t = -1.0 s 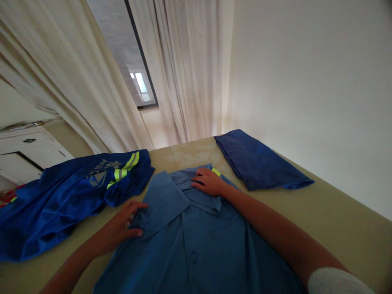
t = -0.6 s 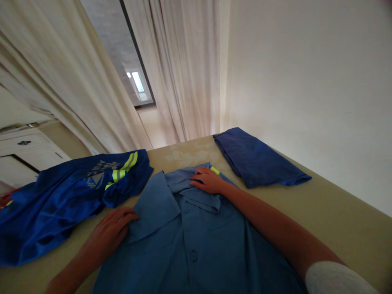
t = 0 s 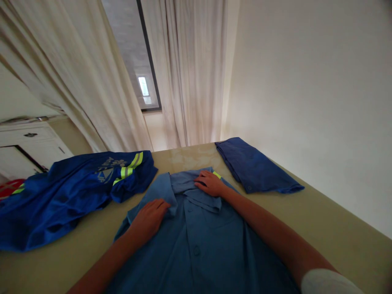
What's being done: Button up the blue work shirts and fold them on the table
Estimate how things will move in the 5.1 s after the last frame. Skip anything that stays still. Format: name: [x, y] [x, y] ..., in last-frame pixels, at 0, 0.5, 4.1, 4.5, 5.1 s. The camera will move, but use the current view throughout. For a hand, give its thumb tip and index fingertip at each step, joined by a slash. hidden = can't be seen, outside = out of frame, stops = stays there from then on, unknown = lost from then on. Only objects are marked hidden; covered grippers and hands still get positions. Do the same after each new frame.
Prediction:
light blue work shirt: [197, 237] [196, 236] [192, 285] outside outside
left hand: [165, 209]/[170, 209] [132, 237]/[145, 212] unknown
right hand: [195, 184]/[194, 182] [187, 178]/[192, 181] outside outside outside

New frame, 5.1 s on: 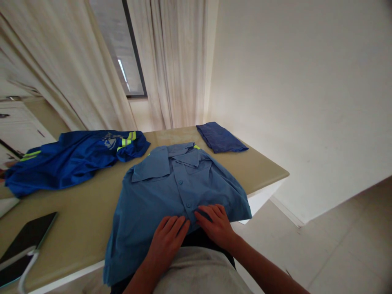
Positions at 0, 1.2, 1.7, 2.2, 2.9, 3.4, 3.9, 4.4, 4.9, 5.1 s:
light blue work shirt: [181, 196] [181, 195] [183, 196] [181, 202] [175, 165] [175, 188] [174, 195] [174, 194] [173, 189] [174, 193]
left hand: [183, 228]/[189, 223] [193, 227]/[198, 218] unknown
right hand: [199, 221]/[196, 214] [200, 227]/[193, 216] [247, 197]/[250, 194] [243, 178]/[242, 183] [216, 159]/[220, 156] [227, 179]/[228, 176] [225, 176]/[228, 173] [195, 172]/[195, 168] [193, 162]/[196, 162] [198, 165]/[203, 162]

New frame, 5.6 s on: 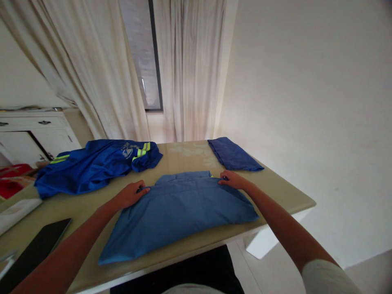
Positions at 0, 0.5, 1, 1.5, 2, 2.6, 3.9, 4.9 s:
light blue work shirt: [183, 211] [182, 203] [181, 200] [180, 201] [179, 206] [180, 213] [198, 210] [237, 151]
left hand: [151, 189]/[143, 192] [148, 175]/[145, 176] [143, 183]/[138, 177] unknown
right hand: [218, 183]/[222, 182] [219, 168]/[222, 169] [221, 170]/[223, 168] [243, 195]/[243, 194] [240, 189]/[238, 186] [188, 175]/[188, 173] [220, 189]/[216, 187] [201, 163]/[200, 160]

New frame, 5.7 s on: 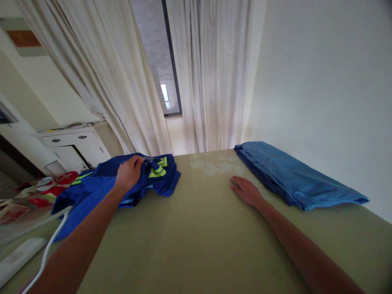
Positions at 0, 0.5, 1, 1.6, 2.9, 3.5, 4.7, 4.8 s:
dark blue shirt with reflective stripes: [119, 184] [223, 232] [214, 231] [182, 146] [227, 252] [225, 262] [216, 252] [211, 251]
left hand: [142, 161]/[145, 164] [207, 261]/[205, 212] [181, 220]/[174, 204] [123, 111]/[125, 100] [150, 247]/[161, 234] outside [146, 193]/[146, 189] unknown

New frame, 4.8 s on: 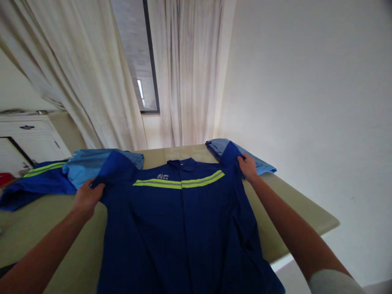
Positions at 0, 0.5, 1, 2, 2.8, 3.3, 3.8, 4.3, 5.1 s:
dark blue shirt with reflective stripes: [184, 220] [184, 217] [183, 212] [180, 203] [179, 221] [181, 231] [183, 233] [187, 246] [189, 236]
right hand: [237, 157]/[235, 157] [222, 162]/[220, 160] [202, 159]/[202, 159] [177, 159]/[180, 155] [235, 291]/[217, 230] [256, 272]/[244, 234] [273, 265]/[248, 251] outside/[229, 279] [192, 201]/[187, 193]

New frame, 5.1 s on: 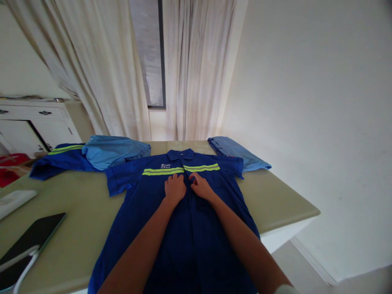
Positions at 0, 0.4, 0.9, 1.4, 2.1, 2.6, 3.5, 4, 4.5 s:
left hand: [181, 183]/[183, 181] [187, 184]/[187, 184] [184, 175]/[183, 176] [181, 177]/[184, 179] [181, 180]/[187, 173] [180, 179]/[187, 172] [186, 184]/[187, 175] [178, 175]/[182, 173] [179, 183]/[185, 178]
right hand: [193, 186]/[189, 179] [191, 188]/[189, 186] [188, 182]/[187, 178] [184, 179]/[187, 179] [186, 178]/[186, 177] [186, 177]/[185, 177] [191, 174]/[190, 172] [186, 187]/[184, 183] [186, 181]/[186, 182]

